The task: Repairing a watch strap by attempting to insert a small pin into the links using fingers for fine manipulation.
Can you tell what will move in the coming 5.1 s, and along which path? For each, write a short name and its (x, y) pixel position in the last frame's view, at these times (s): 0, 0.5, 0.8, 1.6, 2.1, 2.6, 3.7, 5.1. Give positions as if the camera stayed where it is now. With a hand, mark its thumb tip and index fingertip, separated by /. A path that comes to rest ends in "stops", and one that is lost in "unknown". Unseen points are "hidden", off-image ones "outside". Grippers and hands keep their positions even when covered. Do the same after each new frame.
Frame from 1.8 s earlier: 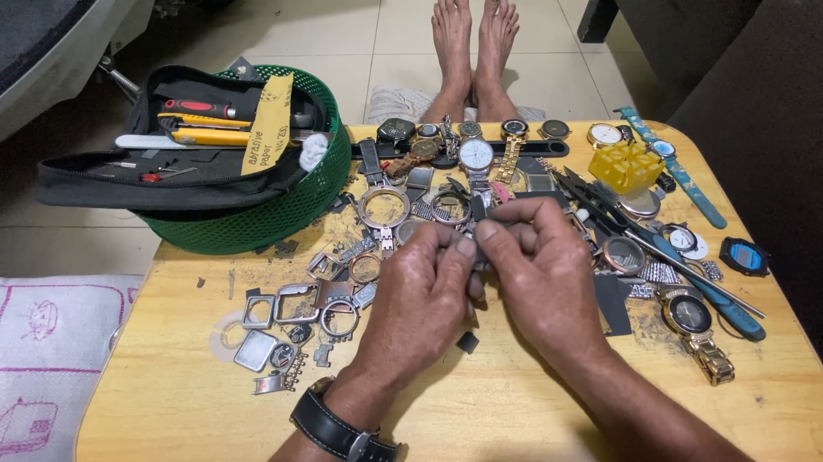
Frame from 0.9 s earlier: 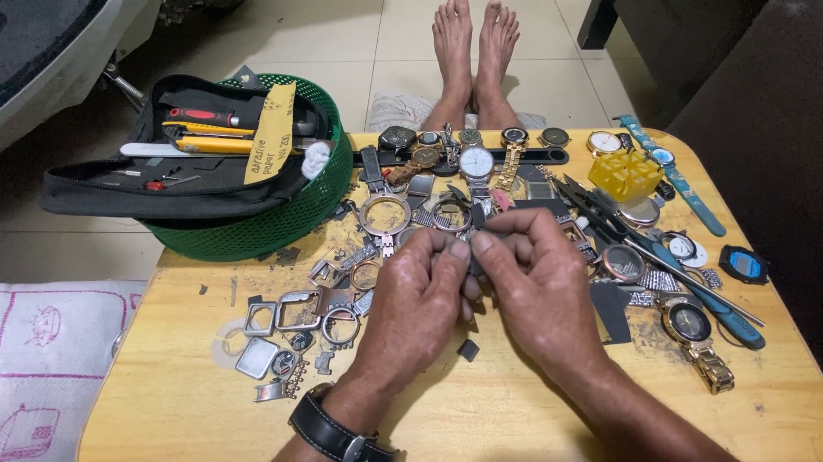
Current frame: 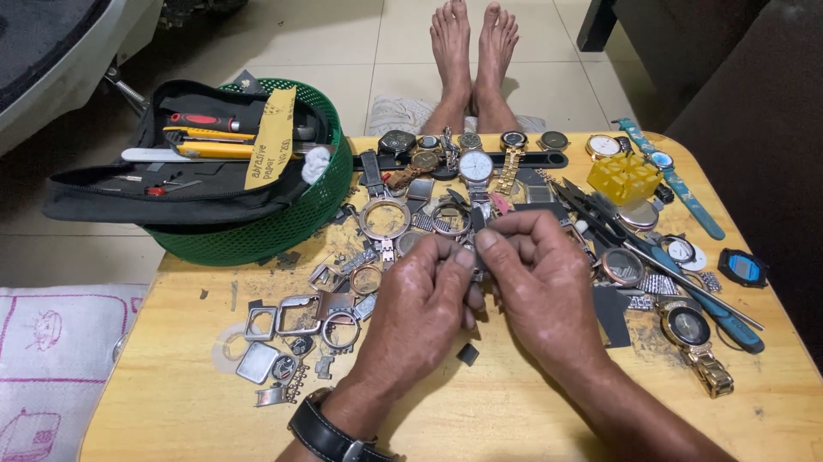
small dark piece of abrasive paper: (480, 241) (476, 253) (473, 256) (470, 249) stops
left hand: (467, 263)/(475, 271) (465, 260)/(473, 269) (462, 255)/(471, 263) (456, 257)/(466, 254) (463, 257)/(468, 251) (462, 254)/(464, 251) (455, 257)/(464, 244) (451, 257)/(462, 250)

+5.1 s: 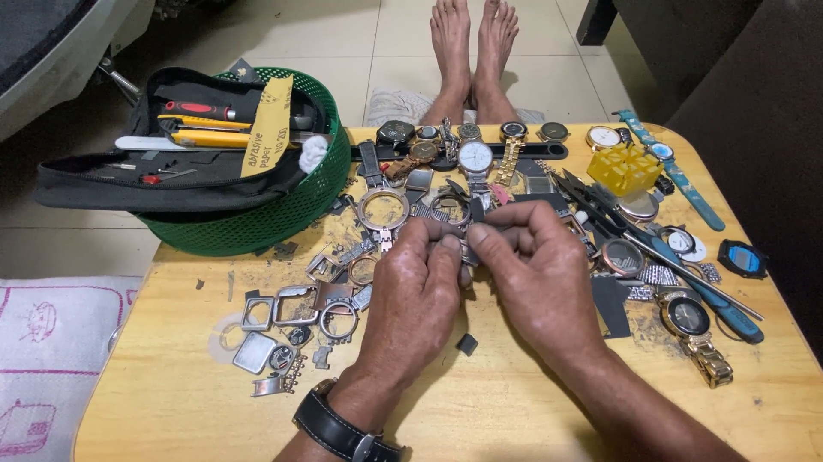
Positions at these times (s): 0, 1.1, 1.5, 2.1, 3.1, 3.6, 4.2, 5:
left hand: (453, 246)/(464, 240) (463, 253)/(470, 241) (469, 253)/(478, 252) (471, 255)/(475, 264) (469, 253)/(476, 255) (465, 251)/(473, 238) (473, 261)/(481, 246) (466, 257)/(477, 241)

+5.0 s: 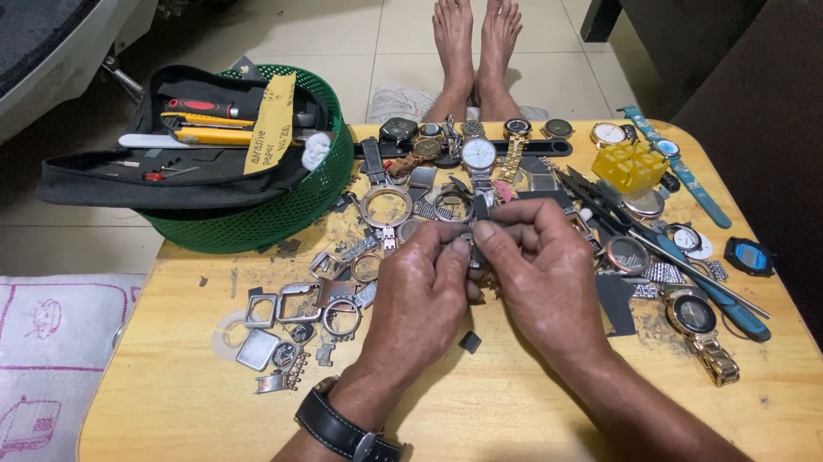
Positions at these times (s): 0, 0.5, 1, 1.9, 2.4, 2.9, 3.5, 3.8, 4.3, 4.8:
right hand: (482, 239)/(490, 219) (481, 239)/(485, 223) (475, 235)/(482, 222) (476, 244)/(478, 232) (482, 238)/(481, 226) (484, 237)/(485, 223) (482, 240)/(484, 225) (481, 239)/(483, 223) stops

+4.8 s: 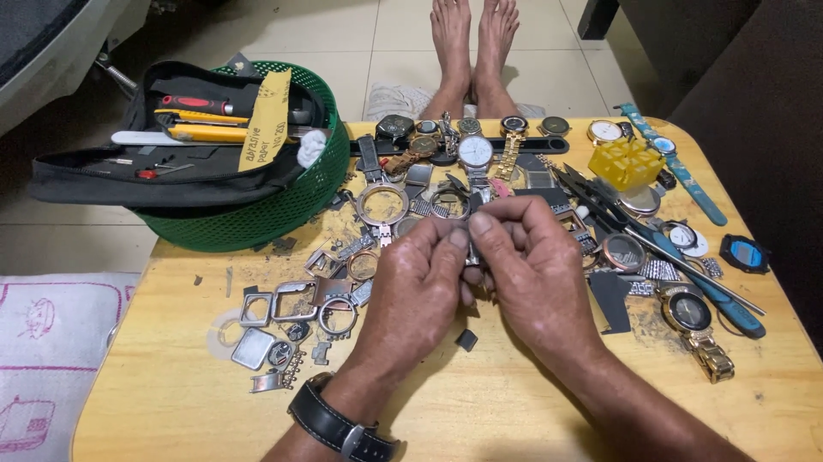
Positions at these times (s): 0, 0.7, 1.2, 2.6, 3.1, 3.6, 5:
small dark piece of abrasive paper: (473, 231) (469, 232) (469, 237) (498, 225) (479, 236) (479, 228) (477, 239)
left hand: (467, 242)/(482, 237) (461, 238)/(479, 237) (458, 238)/(472, 234) (459, 237)/(474, 233) (465, 240)/(477, 243) (469, 248)/(480, 246) (456, 234)/(466, 232)
right hand: (475, 231)/(475, 220) (472, 231)/(470, 224) (472, 238)/(471, 228) (507, 216)/(512, 206) (480, 230)/(485, 220) (483, 224)/(482, 219) (480, 233)/(486, 218)

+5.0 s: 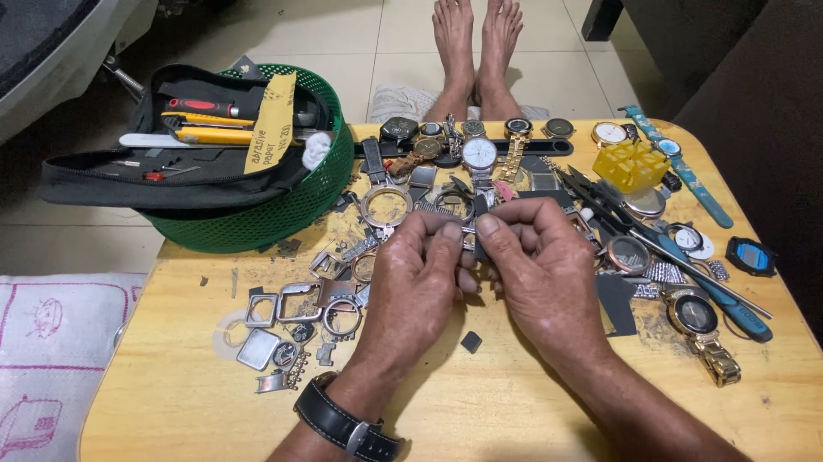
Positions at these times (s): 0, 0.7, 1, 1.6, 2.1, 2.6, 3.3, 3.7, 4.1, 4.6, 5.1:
left hand: (461, 235)/(470, 233) (453, 234)/(469, 223) (451, 235)/(467, 227) (460, 238)/(473, 232) (462, 237)/(469, 234) (465, 237)/(467, 234) (469, 241)/(487, 239) (463, 235)/(482, 233) (460, 231)/(475, 230) (469, 238)/(483, 240) (469, 242)/(484, 249)
right hand: (485, 234)/(490, 219) (477, 240)/(481, 231) (488, 229)/(487, 225) (493, 225)/(493, 216) (489, 228)/(490, 218) (487, 237)/(491, 223) (491, 228)/(495, 213) (482, 236)/(487, 219) (502, 222)/(507, 210) (485, 235)/(489, 220) (488, 231)/(491, 213)

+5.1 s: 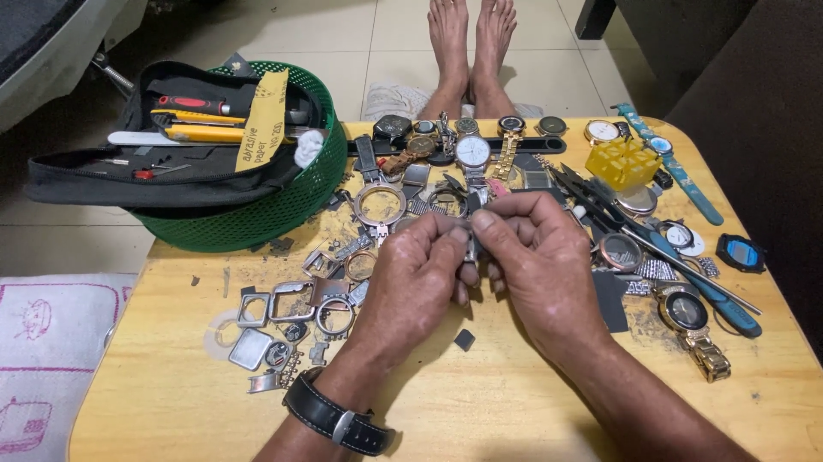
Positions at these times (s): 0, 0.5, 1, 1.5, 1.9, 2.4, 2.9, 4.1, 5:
small dark piece of abrasive paper: (476, 228) (478, 232) (469, 244) (471, 241) (469, 245) (472, 239) (479, 232) (483, 225) (480, 235)
right hand: (482, 228)/(485, 211) (484, 225)/(488, 211) (471, 239)/(475, 223) (475, 234)/(481, 218) (470, 239)/(477, 226) (476, 234)/(485, 216) (483, 226)/(491, 207) (488, 223)/(502, 203) (487, 234)/(498, 195)

